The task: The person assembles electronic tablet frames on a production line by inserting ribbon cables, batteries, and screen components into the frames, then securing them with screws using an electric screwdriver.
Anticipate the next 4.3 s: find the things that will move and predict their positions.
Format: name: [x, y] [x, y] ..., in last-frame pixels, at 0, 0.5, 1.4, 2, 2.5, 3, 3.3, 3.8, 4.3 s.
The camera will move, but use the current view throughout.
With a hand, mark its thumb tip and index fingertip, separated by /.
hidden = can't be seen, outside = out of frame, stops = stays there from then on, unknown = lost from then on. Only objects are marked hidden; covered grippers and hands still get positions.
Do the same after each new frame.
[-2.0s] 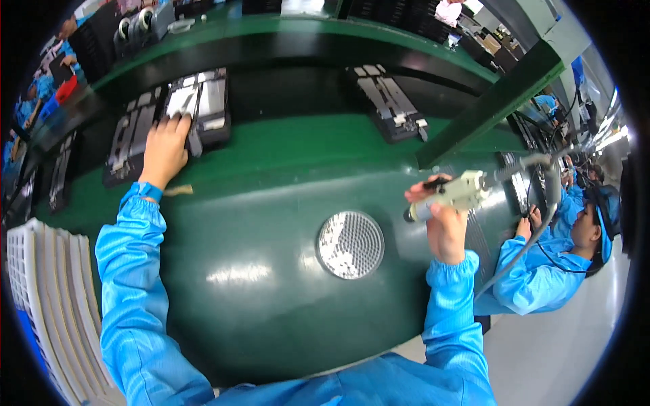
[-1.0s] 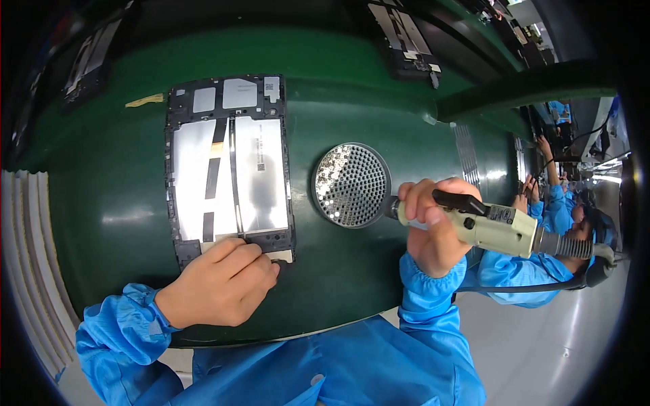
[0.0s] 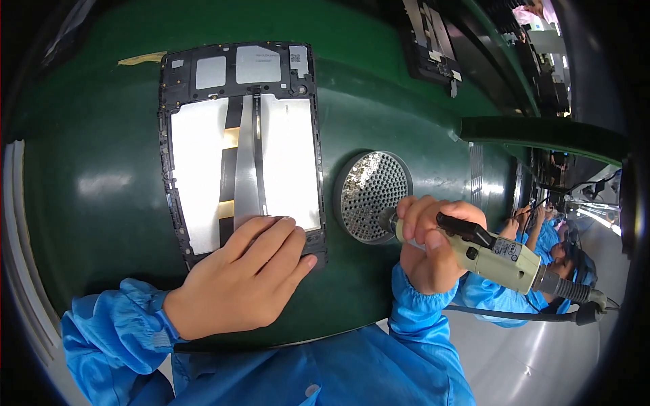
cream electric screwdriver: [485, 256] [453, 339] [447, 337] [487, 259] [489, 244] [489, 278] [426, 368] [406, 371] [449, 342]
black tablet frame with silver panel: [242, 157] [245, 158] [248, 157] [256, 153] [245, 154] [239, 156] [241, 156] [245, 153] [242, 157]
left hand: [287, 272]/[306, 259] [293, 274]/[307, 254] [300, 273]/[308, 255] [303, 263]/[319, 249] [295, 267]/[312, 254] [282, 276]/[294, 264] [274, 280]/[279, 272] [278, 283]/[282, 272] [279, 278]/[284, 265]
right hand: [431, 240]/[452, 207] [385, 326]/[423, 302] [372, 319]/[413, 296] [452, 256]/[477, 218] [436, 233]/[457, 193] [452, 273]/[483, 226] [351, 350]/[396, 324] [324, 339]/[361, 324] [381, 331]/[420, 304]

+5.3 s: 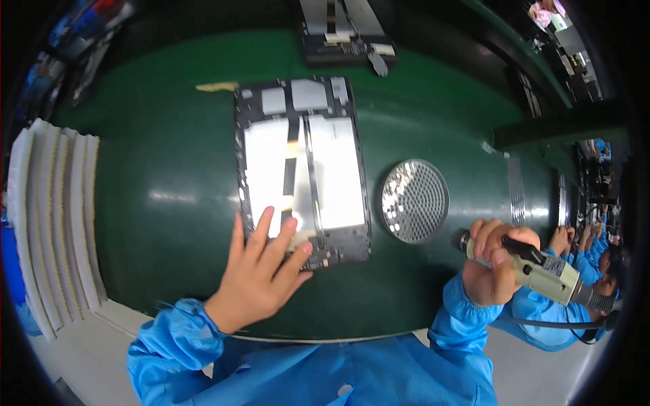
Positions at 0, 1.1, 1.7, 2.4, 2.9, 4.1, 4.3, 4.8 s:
cream electric screwdriver: [530, 267] [523, 262] [525, 264] [527, 264] [527, 257] [506, 235] [510, 225] [507, 230]
black tablet frame with silver panel: [302, 173] [218, 22] [218, 22] [218, 22] [218, 22] [218, 22] [218, 22] hidden
black tablet frame with silver panel: [343, 20] outside [358, 196] [317, 184] [308, 180] stops
left hand: [294, 275]/[303, 248] [303, 47]/[324, 14] [273, 231]/[274, 208] [307, 301]/[317, 287] [307, 296]/[316, 289] [340, 281]/[347, 265] [343, 288]/[355, 272] [353, 278]/[367, 264]
right hand: [499, 259]/[520, 232] [487, 243]/[509, 227] [489, 244]/[512, 228] [491, 247]/[513, 227] [494, 248]/[514, 223] [464, 236]/[478, 198] [468, 232]/[482, 194] [466, 230]/[479, 196]

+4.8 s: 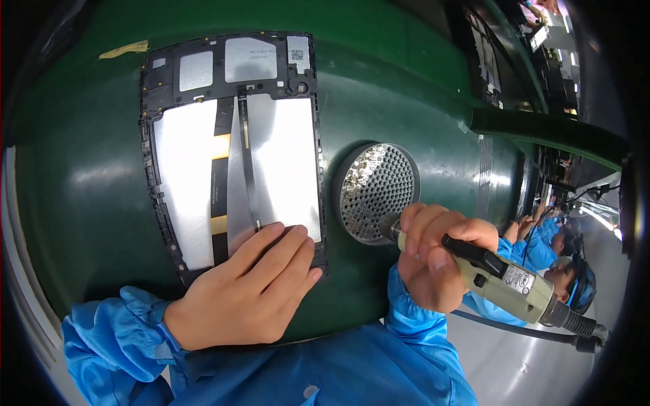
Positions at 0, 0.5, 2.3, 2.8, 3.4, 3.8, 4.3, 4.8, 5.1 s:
cream electric screwdriver: [490, 276] [466, 347] [499, 245] [482, 274] [397, 392] [451, 364] [447, 390] [451, 355] [447, 349]
black tablet frame with silver panel: [233, 155] [253, 153] [286, 152] [242, 160] [250, 158] [270, 163] [237, 165] [245, 163] [246, 163]
left hand: [294, 285]/[310, 269] [309, 275]/[318, 259] [337, 264]/[346, 252] [281, 280]/[286, 273] [276, 291]/[284, 281] [305, 289]/[302, 282] [312, 305]/[311, 294] [291, 294]/[295, 285] [289, 288]/[303, 277]
right hand: [439, 260]/[464, 223] [393, 336]/[439, 315] [454, 227]/[483, 200] [430, 251]/[473, 216] [330, 362]/[366, 357] [407, 362]/[444, 337] outside/[451, 377] [470, 368]/[423, 327] [471, 365]/[410, 318]

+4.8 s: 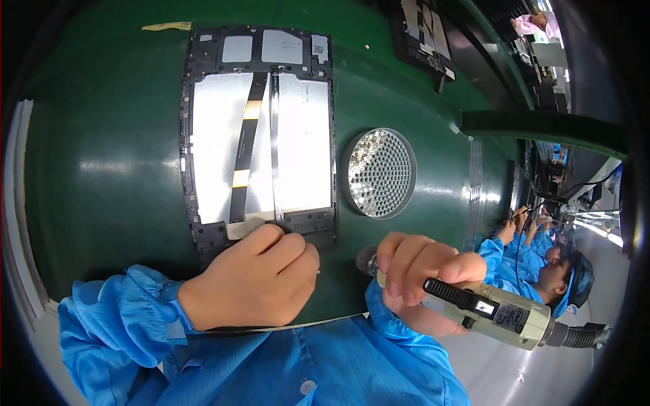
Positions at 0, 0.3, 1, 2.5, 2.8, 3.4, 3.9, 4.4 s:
cream electric screwdriver: [479, 308] [475, 297] [469, 293] [482, 279] [484, 290] [480, 289] [468, 281] [456, 298]
black tablet frame with silver panel: [259, 140] [257, 136] [266, 138] [265, 136] [255, 140] [262, 133] [258, 127] [244, 130]
left hand: [296, 278]/[300, 267] [294, 268]/[310, 255] [310, 263]/[315, 241] [287, 248]/[293, 239] [277, 249]/[284, 244] [289, 255]/[300, 239] [304, 248]/[314, 236] [296, 255]/[307, 243]
right hand: [498, 329]/[448, 269] [499, 321]/[435, 258] [498, 323]/[427, 261] [508, 300]/[465, 246] [487, 287]/[465, 256] [512, 311]/[455, 251] [424, 295]/[438, 246] [403, 302]/[421, 260]

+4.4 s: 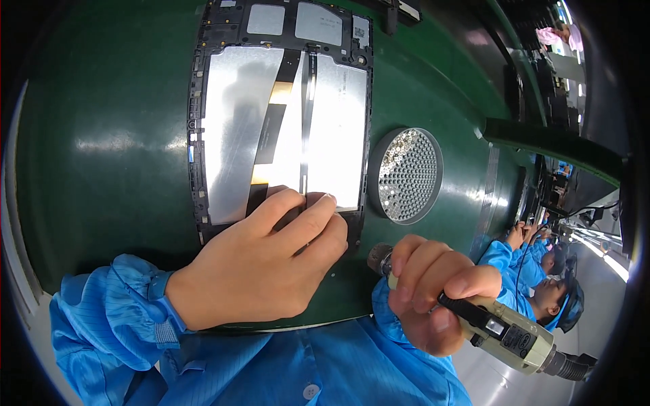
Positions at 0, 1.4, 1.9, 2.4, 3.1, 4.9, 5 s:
cream electric screwdriver: [485, 324] [484, 372] [501, 384] [506, 386] [497, 385] [470, 343] [470, 344]
black tablet frame with silver panel: [280, 122] [290, 136] [290, 136] [290, 136] [290, 136] [262, 119] [259, 120]
left hand: [318, 257]/[330, 244] [324, 302]/[341, 282] [333, 292]/[341, 282] [336, 299]/[354, 290] [329, 287]/[354, 273] [283, 263]/[295, 254] unknown
right hand: [437, 323]/[459, 286] [440, 384]/[473, 361] [467, 399]/[501, 375] [471, 405]/[508, 379] [456, 402]/[496, 375] [420, 337]/[459, 294] [420, 336]/[458, 295]

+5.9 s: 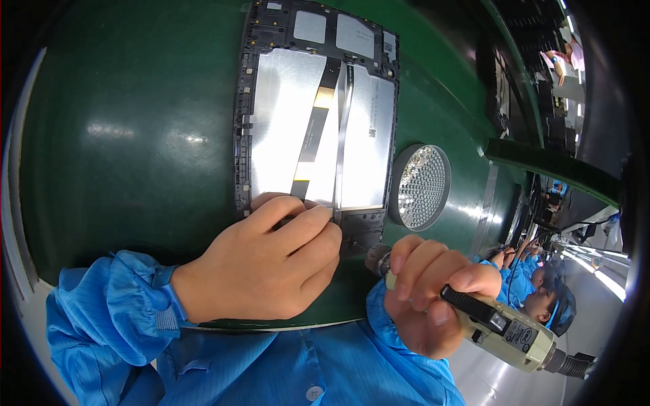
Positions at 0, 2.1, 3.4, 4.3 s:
cream electric screwdriver: [485, 321] [483, 323] [513, 280] [500, 259]
black tablet frame with silver panel: [317, 122] [316, 121] [324, 132] outside
left hand: [316, 260]/[327, 250] [335, 260]/[332, 247] [322, 257]/[325, 241] outside
right hand: [431, 315]/[469, 276] [414, 300]/[448, 268] [484, 270]/[504, 245] [482, 243]/[497, 228]

